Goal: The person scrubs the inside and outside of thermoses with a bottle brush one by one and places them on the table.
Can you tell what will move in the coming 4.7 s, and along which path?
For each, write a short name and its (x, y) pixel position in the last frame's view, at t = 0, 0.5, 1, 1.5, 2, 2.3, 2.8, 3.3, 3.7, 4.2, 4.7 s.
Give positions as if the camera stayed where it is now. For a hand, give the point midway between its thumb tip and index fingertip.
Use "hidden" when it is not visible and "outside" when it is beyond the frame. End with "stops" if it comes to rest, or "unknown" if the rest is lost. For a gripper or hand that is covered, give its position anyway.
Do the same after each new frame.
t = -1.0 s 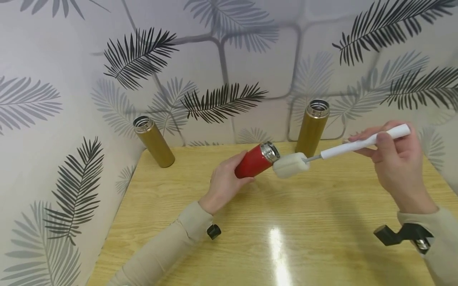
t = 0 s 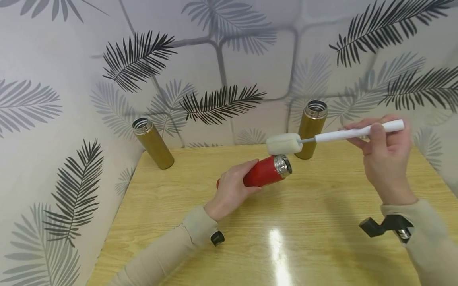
red thermos: (259, 173) (256, 164) (251, 169) (252, 171) (250, 168) (253, 170) (256, 171) (255, 169) (248, 160) (242, 155) (249, 161)
white bottle brush with sponge head: (333, 136) (341, 142) (344, 141) (324, 138) (309, 151) (306, 161) (304, 154) (301, 165) (296, 183) (298, 193) (301, 174)
left hand: (259, 172) (254, 164) (251, 157) (250, 157) (246, 155) (249, 156) (251, 156) (249, 154) (243, 149) (237, 144) (244, 151)
right hand: (364, 125) (371, 131) (379, 130) (359, 140) (334, 163) (320, 169) (316, 164) (310, 174) (307, 185) (308, 192) (311, 178)

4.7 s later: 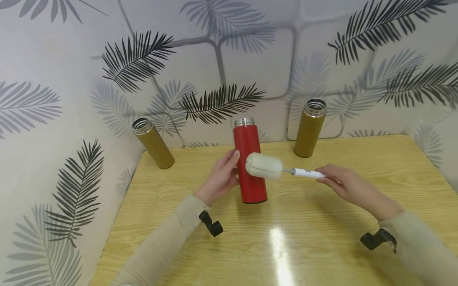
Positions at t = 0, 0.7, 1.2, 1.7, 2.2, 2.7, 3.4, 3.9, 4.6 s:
red thermos: (249, 160) (251, 171) (249, 167) (242, 156) (247, 158) (252, 167) (254, 169) (251, 164) (241, 152)
white bottle brush with sponge head: (301, 172) (302, 155) (299, 167) (297, 187) (300, 182) (303, 166) (303, 155) (301, 171) (299, 188)
left hand: (244, 150) (251, 157) (246, 154) (238, 147) (239, 149) (245, 155) (250, 160) (247, 156) (237, 147)
right hand: (310, 176) (312, 163) (308, 174) (307, 188) (310, 182) (311, 170) (313, 164) (309, 177) (306, 189)

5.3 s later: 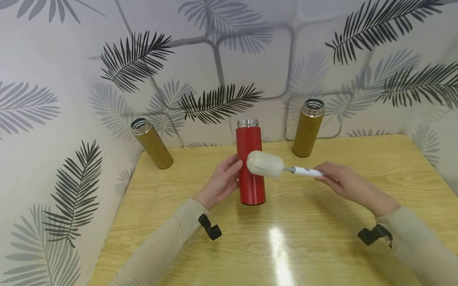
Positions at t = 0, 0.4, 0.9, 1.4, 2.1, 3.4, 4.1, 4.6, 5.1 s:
white bottle brush with sponge head: (301, 172) (303, 161) (304, 157) (300, 175) (300, 180) (303, 157) (300, 163) (299, 180) (301, 188)
left hand: (245, 156) (251, 163) (251, 160) (244, 154) (237, 147) (248, 158) (247, 156) (240, 152) (240, 150)
right hand: (308, 176) (311, 167) (311, 166) (308, 180) (310, 181) (312, 164) (309, 170) (307, 183) (308, 187)

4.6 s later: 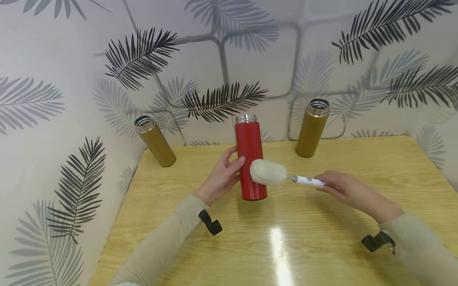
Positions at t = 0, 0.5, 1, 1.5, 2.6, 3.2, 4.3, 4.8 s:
red thermos: (250, 157) (251, 155) (257, 163) (256, 169) (257, 164) (249, 151) (255, 166) (257, 166)
white bottle brush with sponge head: (303, 180) (304, 188) (306, 173) (308, 160) (303, 169) (300, 191) (309, 164) (313, 152)
left hand: (244, 151) (243, 149) (249, 154) (254, 162) (252, 157) (245, 147) (254, 160) (255, 160)
right hand: (310, 184) (312, 187) (314, 176) (316, 166) (308, 177) (307, 190) (314, 169) (320, 162)

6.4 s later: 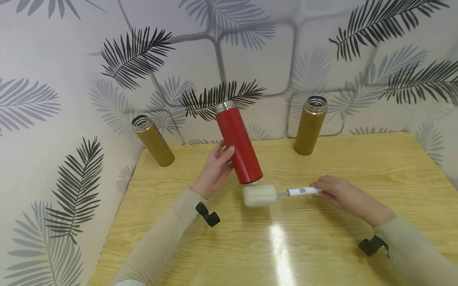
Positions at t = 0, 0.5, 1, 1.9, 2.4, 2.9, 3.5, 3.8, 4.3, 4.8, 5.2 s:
red thermos: (239, 144) (234, 145) (242, 145) (244, 147) (240, 145) (207, 140) (182, 139) stops
white bottle brush with sponge head: (296, 191) (298, 173) (292, 172) (299, 169) (300, 178) (311, 173) (306, 172) (302, 174) (301, 175) (315, 173) (339, 172)
left hand: (236, 143) (233, 141) (241, 143) (244, 147) (240, 146) (212, 140) (188, 139) (187, 140) (184, 140) (194, 155) (224, 162)
right hand: (306, 189) (312, 176) (303, 173) (311, 172) (310, 176) (328, 175) (327, 175) (323, 177) (322, 177) (335, 174) (360, 169)

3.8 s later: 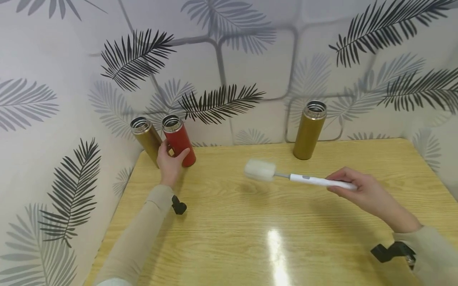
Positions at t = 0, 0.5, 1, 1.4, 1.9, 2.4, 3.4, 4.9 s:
white bottle brush with sponge head: (301, 179) (300, 179) (314, 178) (338, 177) (361, 170) (367, 170) (381, 174) (377, 175)
gold thermos: (310, 130) (310, 130) (310, 130) (310, 130) (310, 130) (310, 130) (310, 130) (292, 142)
left hand: (186, 142) (183, 143) (193, 158) (223, 165) (250, 162) (274, 143) (301, 127) (292, 133)
right hand: (322, 181) (321, 182) (334, 179) (359, 174) (383, 165) (391, 159) (398, 155) (391, 153)

